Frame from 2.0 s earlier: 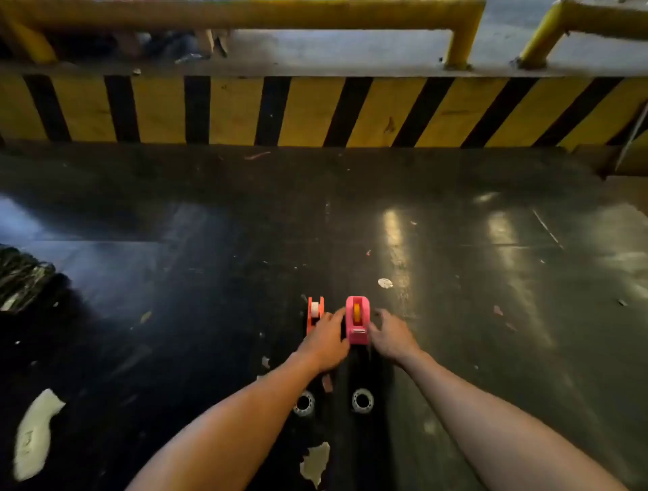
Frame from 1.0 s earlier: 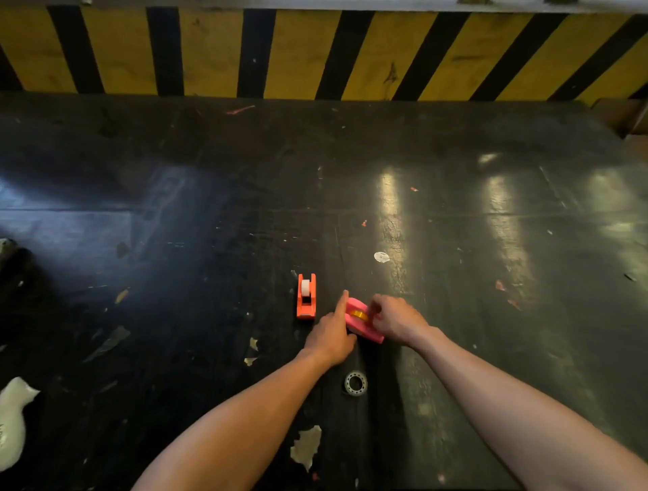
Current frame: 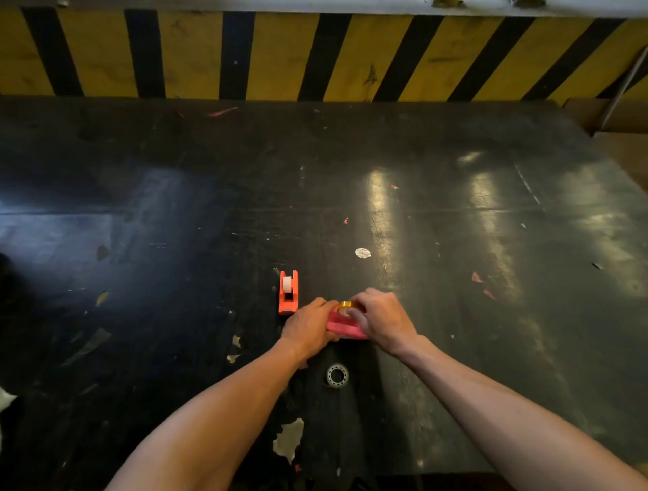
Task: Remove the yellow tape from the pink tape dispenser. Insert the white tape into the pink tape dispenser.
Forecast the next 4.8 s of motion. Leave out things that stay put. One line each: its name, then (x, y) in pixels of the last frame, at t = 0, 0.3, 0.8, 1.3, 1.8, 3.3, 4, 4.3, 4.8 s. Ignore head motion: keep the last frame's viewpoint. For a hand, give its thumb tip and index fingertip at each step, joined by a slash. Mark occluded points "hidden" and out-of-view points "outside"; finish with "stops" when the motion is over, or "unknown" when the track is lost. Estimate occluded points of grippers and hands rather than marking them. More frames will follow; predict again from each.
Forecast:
yellow tape roll: (346, 305) (371, 298) (362, 327) (386, 363) (382, 361) (385, 374) stops
clear plastic spindle: hidden (370, 300) (353, 333) (305, 337) (300, 348) (327, 346) (338, 368) (348, 370) (359, 351)
white tape roll: (337, 376) (337, 376) (337, 376) (337, 376) (337, 376) (334, 348) (341, 369) (349, 369) (360, 350)
left hand: (339, 334)/(339, 300) (342, 322)/(339, 277) (357, 344)/(359, 319) (308, 342)/(308, 324) (302, 350)/(300, 335) (323, 349)/(326, 339) (330, 369)/(332, 356) (342, 373)/(339, 360) (355, 357)/(350, 347)
right hand: (347, 308)/(350, 303) (372, 301)/(375, 302) (354, 334)/(358, 340) (380, 378)/(391, 370) (372, 370)/(374, 356) (341, 353)/(336, 334) (339, 368)/(336, 350) (347, 378)/(345, 364) (356, 357)/(355, 349)

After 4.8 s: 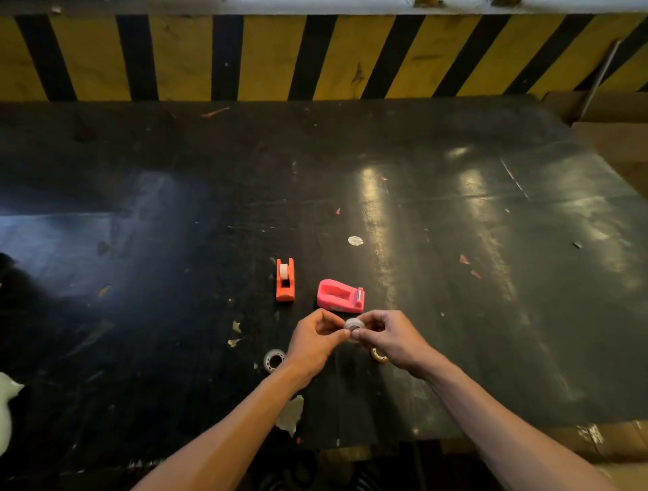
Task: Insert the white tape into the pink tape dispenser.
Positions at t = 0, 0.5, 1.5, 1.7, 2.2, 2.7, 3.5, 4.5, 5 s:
white tape roll: (354, 326) (357, 294) (337, 293) (338, 294) (338, 294) (342, 297) stops
left hand: (350, 333)/(346, 324) (333, 306)/(334, 268) (327, 303)/(337, 279) (330, 302)/(339, 278) (339, 305)/(343, 281) (342, 300)/(347, 289) (342, 302)/(348, 292) (345, 294)/(348, 293) (329, 302)/(326, 289)
right hand: (351, 333)/(350, 325) (356, 297)/(359, 287) (334, 296)/(345, 297) (339, 290)/(342, 292) (344, 292)/(345, 285) (365, 307)/(365, 289) (374, 315)/(377, 309) (365, 316)/(371, 310) (347, 331)/(358, 299)

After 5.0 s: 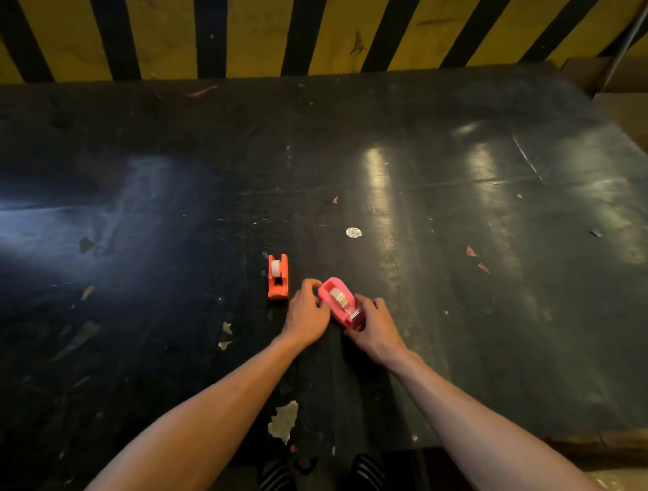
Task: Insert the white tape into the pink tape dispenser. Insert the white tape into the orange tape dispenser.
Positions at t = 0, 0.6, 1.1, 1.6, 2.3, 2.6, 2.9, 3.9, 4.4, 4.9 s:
pink tape dispenser: (341, 303) (352, 284) stops
white tape roll: (339, 298) (352, 278) stops
white tape roll: (269, 365) (269, 365) (269, 365) (269, 365) (269, 365) (269, 365) (269, 365) (269, 365) (270, 363) (278, 320)
white tape roll: (276, 268) (276, 268) (276, 268) (279, 285) (295, 306) (292, 315) (275, 329) (287, 405) stops
orange tape dispenser body: (279, 277) (279, 277) (279, 277) (284, 297) (304, 320) (303, 326) (290, 336) (320, 328) (318, 333) (298, 331)
orange dispenser side piece: (270, 276) (270, 276) (270, 276) (272, 296) (218, 333) (209, 352) (191, 374) stops
left hand: (325, 301)/(322, 286) (327, 304)/(338, 279) (261, 290)/(259, 266) (273, 292)/(272, 290) (229, 338)/(220, 326) (224, 360)/(212, 346) (270, 335)/(268, 309) (297, 404)/(298, 370) (275, 370)/(272, 340) (276, 337)/(273, 306)
right hand: (345, 332)/(356, 297) (335, 309)/(361, 287) (284, 282)/(291, 260) (286, 290)/(285, 284) (303, 313)/(300, 300) (302, 319)/(301, 305) (285, 333)/(286, 322) (320, 322)/(319, 316) (318, 326)/(316, 319) (296, 329)/(298, 312)

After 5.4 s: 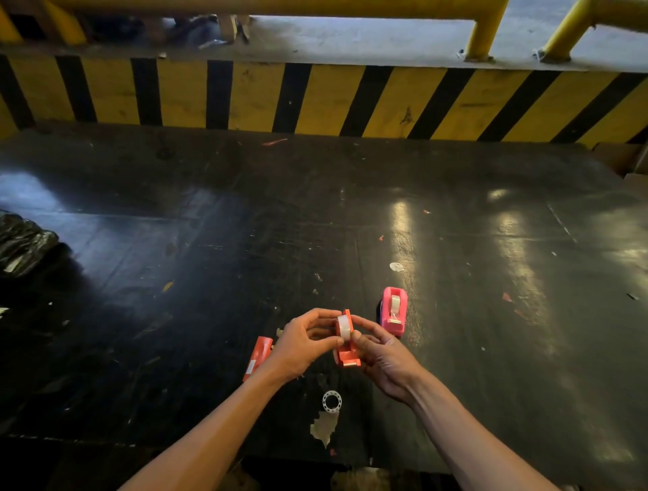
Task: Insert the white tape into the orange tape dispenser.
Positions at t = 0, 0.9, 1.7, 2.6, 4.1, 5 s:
white tape roll: (344, 327) (345, 325) (343, 321) (340, 322) (327, 341) (317, 331)
orange tape dispenser body: (348, 340) (347, 339) (346, 334) (342, 337) (333, 350) (319, 338)
orange dispenser side piece: (258, 357) (289, 340) (326, 329) (329, 335) (324, 347) (311, 334)
left hand: (340, 341)/(341, 313) (293, 336)/(288, 325) (327, 321)/(333, 317) (330, 327)/(334, 325) (322, 347)/(325, 322) (318, 341)/(321, 322)
right hand: (351, 337)/(346, 322) (352, 333)/(347, 321) (349, 329)/(346, 315) (346, 331)/(344, 319) (339, 337)/(331, 336) (324, 323)/(328, 329)

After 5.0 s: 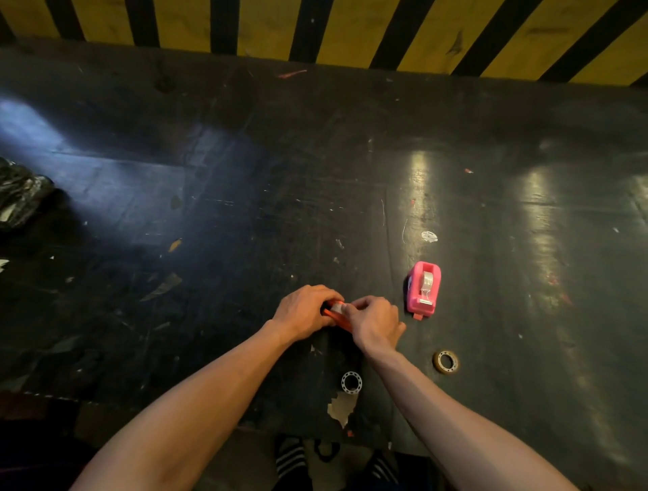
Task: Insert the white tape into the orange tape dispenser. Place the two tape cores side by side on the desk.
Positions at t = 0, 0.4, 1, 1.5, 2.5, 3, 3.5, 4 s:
white tape roll: (338, 308) (340, 310) (337, 311) (343, 313) (343, 310) (348, 301) (359, 269) (359, 269)
orange tape dispenser body: (340, 316) (343, 315) (337, 315) (351, 322) (350, 319) (349, 307) (360, 276) (359, 279)
orange dispenser side piece: (333, 316) (334, 316) (331, 317) (342, 324) (341, 322) (340, 307) (351, 274) (351, 276)
left hand: (339, 319)/(342, 297) (339, 319)/(342, 294) (337, 318)/(340, 295) (336, 321)/(341, 295) (333, 317)/(340, 292) (332, 312)/(336, 302) (342, 291)/(348, 266) (361, 406)/(367, 362)
right hand: (346, 300)/(351, 306) (343, 312)/(345, 302) (343, 307)/(345, 313) (374, 327)/(372, 335) (368, 335)/(367, 340) (365, 320)/(357, 307) (364, 296)/(352, 278) (430, 377)/(440, 347)

